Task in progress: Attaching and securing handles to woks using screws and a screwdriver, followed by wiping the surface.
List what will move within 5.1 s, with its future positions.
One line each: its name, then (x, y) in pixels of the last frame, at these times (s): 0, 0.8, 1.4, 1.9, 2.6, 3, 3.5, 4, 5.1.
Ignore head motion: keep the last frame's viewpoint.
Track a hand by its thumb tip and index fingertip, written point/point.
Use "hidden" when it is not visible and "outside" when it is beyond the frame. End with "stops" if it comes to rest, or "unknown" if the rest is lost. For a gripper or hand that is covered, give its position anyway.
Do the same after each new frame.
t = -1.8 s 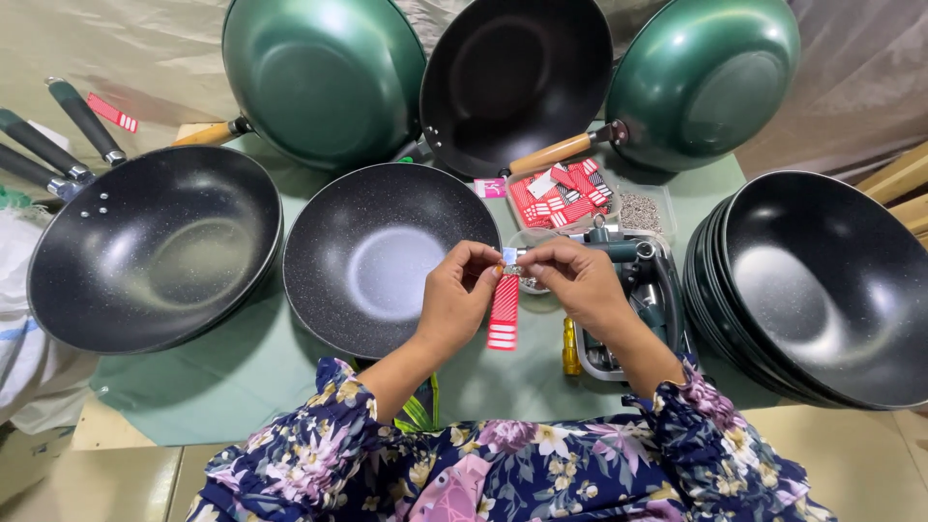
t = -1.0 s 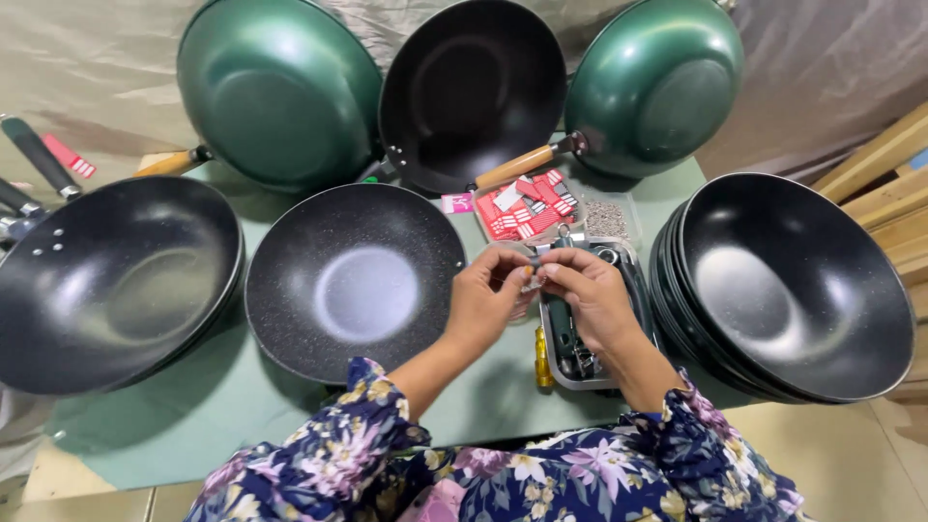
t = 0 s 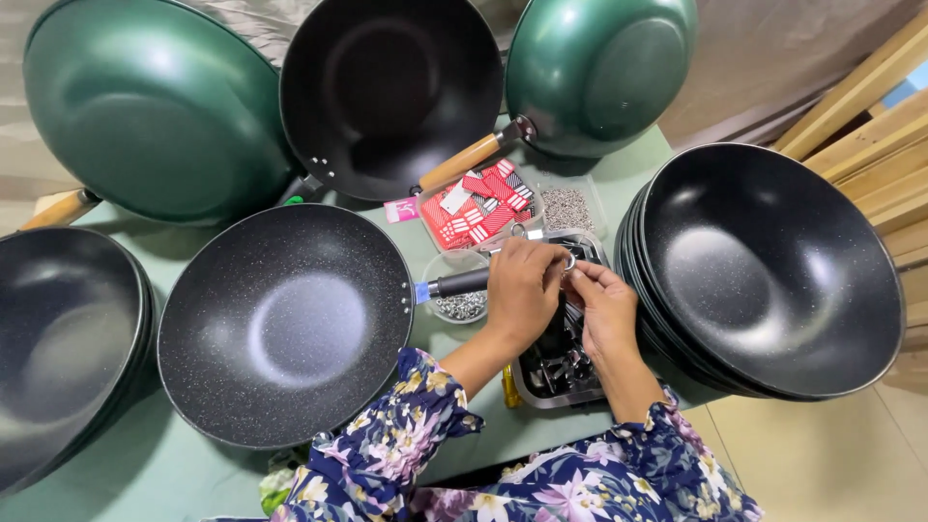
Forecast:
right hand: (572, 271)/(575, 262) (573, 274)/(592, 240) (576, 273)/(583, 247) (565, 266)/(568, 259) stops

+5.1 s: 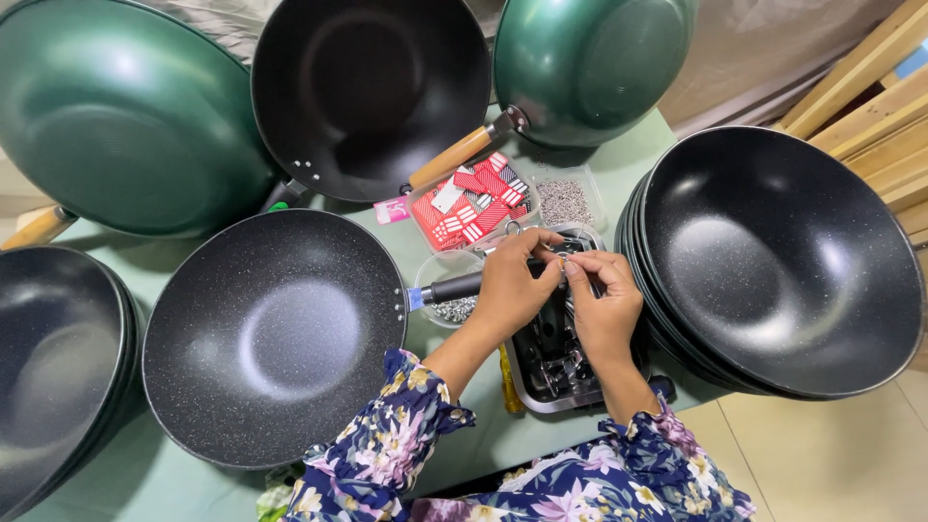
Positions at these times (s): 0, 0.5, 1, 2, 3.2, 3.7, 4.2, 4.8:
red and white striped tag: hidden hidden hidden hidden (561, 318) (554, 344) (526, 341) hidden
left hand: (559, 264)/(562, 243) (557, 260)/(561, 240) (557, 262)/(560, 243) (558, 263)/(558, 250) (561, 259)/(565, 254) (551, 300)/(555, 291) (514, 361)/(513, 347) (325, 358)/(334, 346)
right hand: (568, 261)/(571, 259) (566, 261)/(568, 258) (567, 260)/(567, 260) (572, 263)/(567, 268) (563, 297)/(566, 280) (568, 311)/(562, 305) (546, 326)/(546, 319) (383, 333)/(384, 327)

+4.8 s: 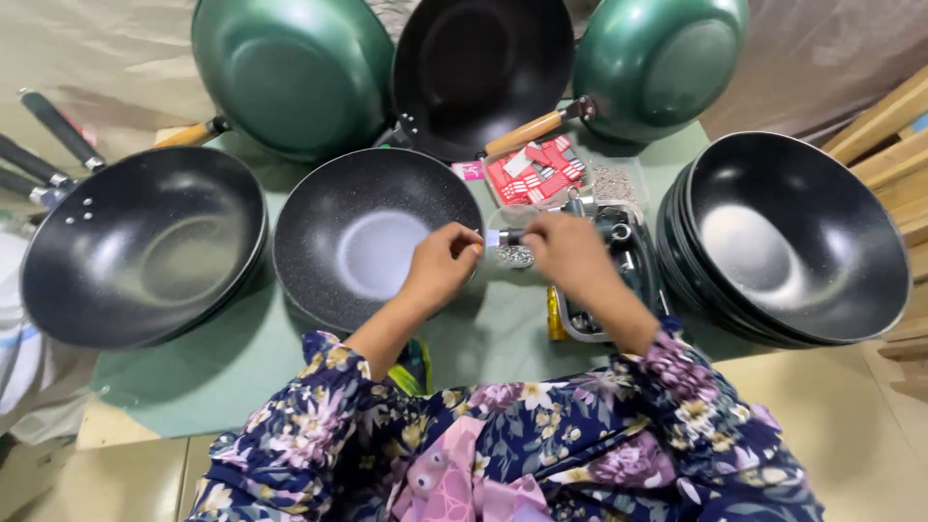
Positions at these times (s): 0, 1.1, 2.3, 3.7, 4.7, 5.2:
green and yellow patterned cloth: (410, 371) (453, 275) (415, 260) (427, 278) (480, 170) (410, 181)
speckled black wok with dark handle: (378, 242) (378, 242) (440, 247) stops
left hand: (475, 247)/(482, 241) (470, 238)/(483, 228) (426, 284)/(430, 255) (445, 314)/(442, 281) (489, 183)/(504, 162) (399, 178)/(407, 158)
right hand: (528, 238)/(525, 237) (463, 272)/(458, 238) (577, 252)/(563, 247) stops

